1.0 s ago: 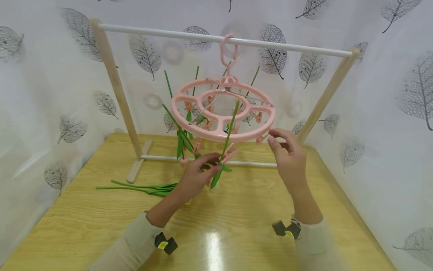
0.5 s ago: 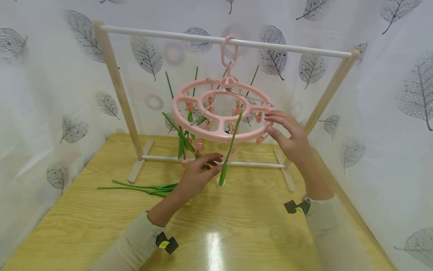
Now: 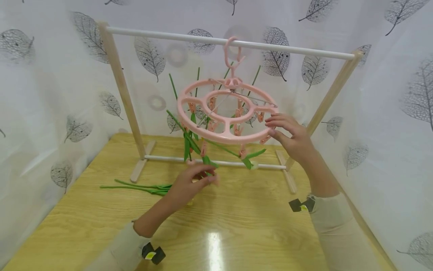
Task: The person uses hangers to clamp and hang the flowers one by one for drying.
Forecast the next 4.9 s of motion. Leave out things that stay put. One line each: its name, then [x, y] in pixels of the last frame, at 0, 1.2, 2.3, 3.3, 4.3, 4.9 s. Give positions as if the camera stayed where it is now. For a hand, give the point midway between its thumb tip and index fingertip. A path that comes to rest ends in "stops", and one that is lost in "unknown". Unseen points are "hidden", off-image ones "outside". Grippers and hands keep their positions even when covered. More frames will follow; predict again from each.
yellow tulip with green stem: [153, 187] [159, 187] [158, 185] [194, 199] [225, 188] [224, 186]
left hand: [214, 174] [137, 185] [137, 187] [173, 197] [209, 184] [214, 182]
right hand: [267, 129] [267, 132] [266, 132] [266, 130] [229, 187] [226, 191]

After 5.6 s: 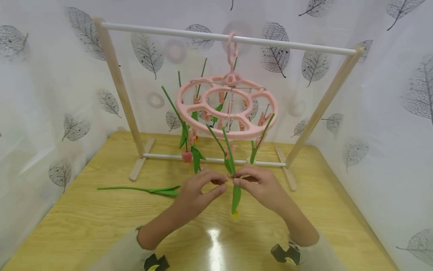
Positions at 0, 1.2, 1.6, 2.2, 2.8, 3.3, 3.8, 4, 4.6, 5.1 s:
pink round clip hanger: [227, 104] [227, 104] [227, 104] [227, 104] [227, 104] [222, 104] [219, 104] stops
yellow tulip with green stem: [234, 178] [232, 179] [232, 179] [229, 177] [231, 181] [229, 179] [228, 177] [227, 177] [228, 176] [223, 173]
left hand: [227, 188] [231, 186] [230, 185] [228, 182] [230, 186] [229, 185] [226, 184] [226, 185] [226, 184] [221, 179]
right hand: [232, 182] [234, 173] [239, 170] [283, 127] [275, 109] [271, 116] [264, 124] [263, 126] [265, 129] [249, 135]

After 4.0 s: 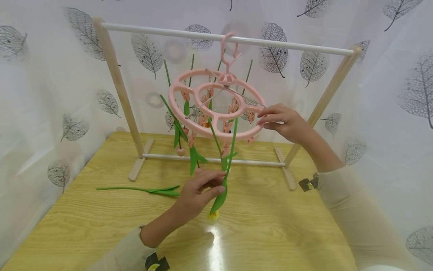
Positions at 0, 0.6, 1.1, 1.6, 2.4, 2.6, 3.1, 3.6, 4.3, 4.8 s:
yellow tulip with green stem: [226, 176] [227, 175] [221, 172] [213, 165] [208, 161] [208, 161] [209, 162] stops
left hand: [225, 184] [225, 183] [220, 178] [213, 169] [208, 164] [208, 165] [209, 166] [211, 168] stops
right hand: [262, 125] [263, 129] [247, 135] [223, 137] [214, 135] [217, 135] [226, 137] [236, 150] stops

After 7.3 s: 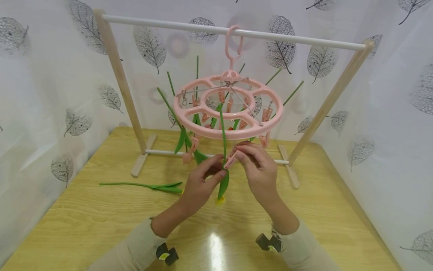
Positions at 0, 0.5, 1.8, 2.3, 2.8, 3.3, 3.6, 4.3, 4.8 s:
pale yellow tulip with green stem: [149, 186] [149, 186] [149, 186] [149, 186] [150, 187] [150, 190] [152, 191] [168, 190] [193, 190]
left hand: [225, 165] [224, 163] [193, 168] [155, 181] [142, 187] [140, 190] [140, 192] [158, 190] [183, 191]
right hand: [236, 153] [232, 152] [272, 121] stops

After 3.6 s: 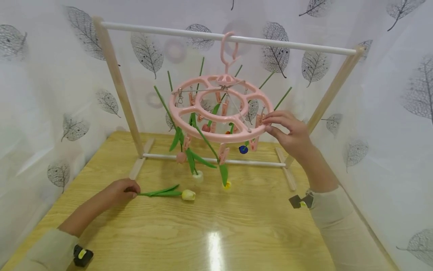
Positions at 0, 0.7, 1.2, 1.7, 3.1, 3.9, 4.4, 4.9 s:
pale yellow tulip with green stem: [149, 194] [165, 193] [190, 192] [203, 198] [222, 176] [231, 168] [236, 173] [235, 174]
left hand: [137, 196] [155, 194] [180, 194] [194, 197] [217, 176] [227, 190] [230, 180] [233, 182]
right hand: [264, 127] [265, 126] [266, 125] [265, 125] [226, 181] [231, 179] [234, 177] [233, 175]

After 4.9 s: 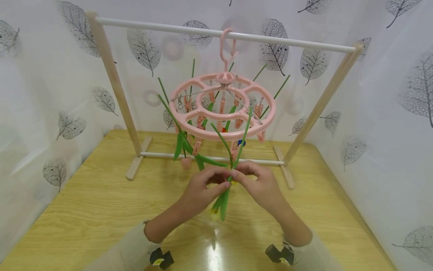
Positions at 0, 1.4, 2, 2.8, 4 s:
pale yellow tulip with green stem: [233, 173] [236, 172] [232, 170] [230, 169] [216, 157]
left hand: [231, 181] [235, 181] [230, 177] [230, 177] [217, 163]
right hand: [231, 174] [237, 170] [271, 134] [272, 107] [243, 132]

